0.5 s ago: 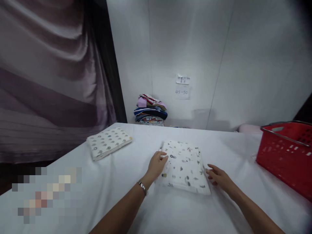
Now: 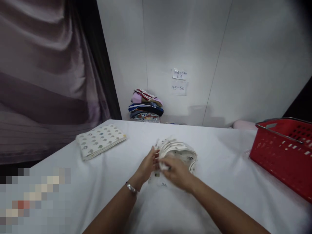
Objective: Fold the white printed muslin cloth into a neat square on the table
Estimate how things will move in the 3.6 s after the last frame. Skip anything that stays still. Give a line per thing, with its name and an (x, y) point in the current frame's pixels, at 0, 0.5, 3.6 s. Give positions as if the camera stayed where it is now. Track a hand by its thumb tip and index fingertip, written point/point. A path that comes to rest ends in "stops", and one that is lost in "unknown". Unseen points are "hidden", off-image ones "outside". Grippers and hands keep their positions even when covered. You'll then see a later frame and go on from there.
white printed muslin cloth: (178, 158) (160, 169) (174, 168)
left hand: (155, 147)/(162, 152) (138, 159)/(139, 156) (144, 144)/(142, 139)
right hand: (165, 171)/(158, 165) (177, 164)/(175, 153) (247, 150)/(248, 149)

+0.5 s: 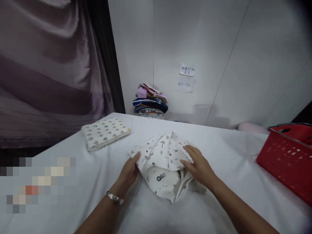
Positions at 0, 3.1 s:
white printed muslin cloth: (165, 166) (180, 167)
left hand: (143, 154)/(144, 152) (150, 139)/(147, 134)
right hand: (182, 163)/(180, 152) (258, 154)/(259, 154)

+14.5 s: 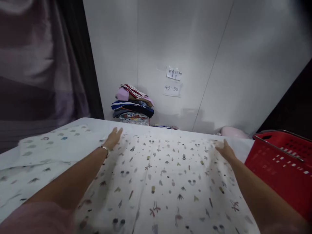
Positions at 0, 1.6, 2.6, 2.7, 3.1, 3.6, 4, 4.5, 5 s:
white printed muslin cloth: (156, 185) (160, 194) (138, 196) (138, 196) (138, 197) (138, 200) stops
left hand: (122, 128)/(120, 129) (142, 204)/(150, 195) (188, 228)/(192, 220) (187, 228)/(192, 220) (185, 217)/(191, 222) (194, 227)/(191, 232) (195, 231)/outside (199, 230)/outside outside
right hand: (217, 145)/(226, 140) (240, 179)/(244, 181) outside/(185, 233) outside (199, 227)/(193, 229) outside outside outside outside/(197, 225)

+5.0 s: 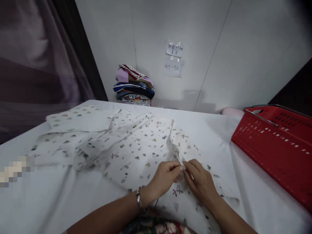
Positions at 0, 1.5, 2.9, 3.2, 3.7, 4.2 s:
white printed muslin cloth: (140, 151) (152, 162) (159, 153) (157, 156) (153, 165) (158, 169)
left hand: (184, 167)/(186, 174) (160, 132)/(164, 130) (156, 113)/(155, 110) (152, 120)/(148, 116) (147, 138)/(141, 136) (175, 140)/(171, 140)

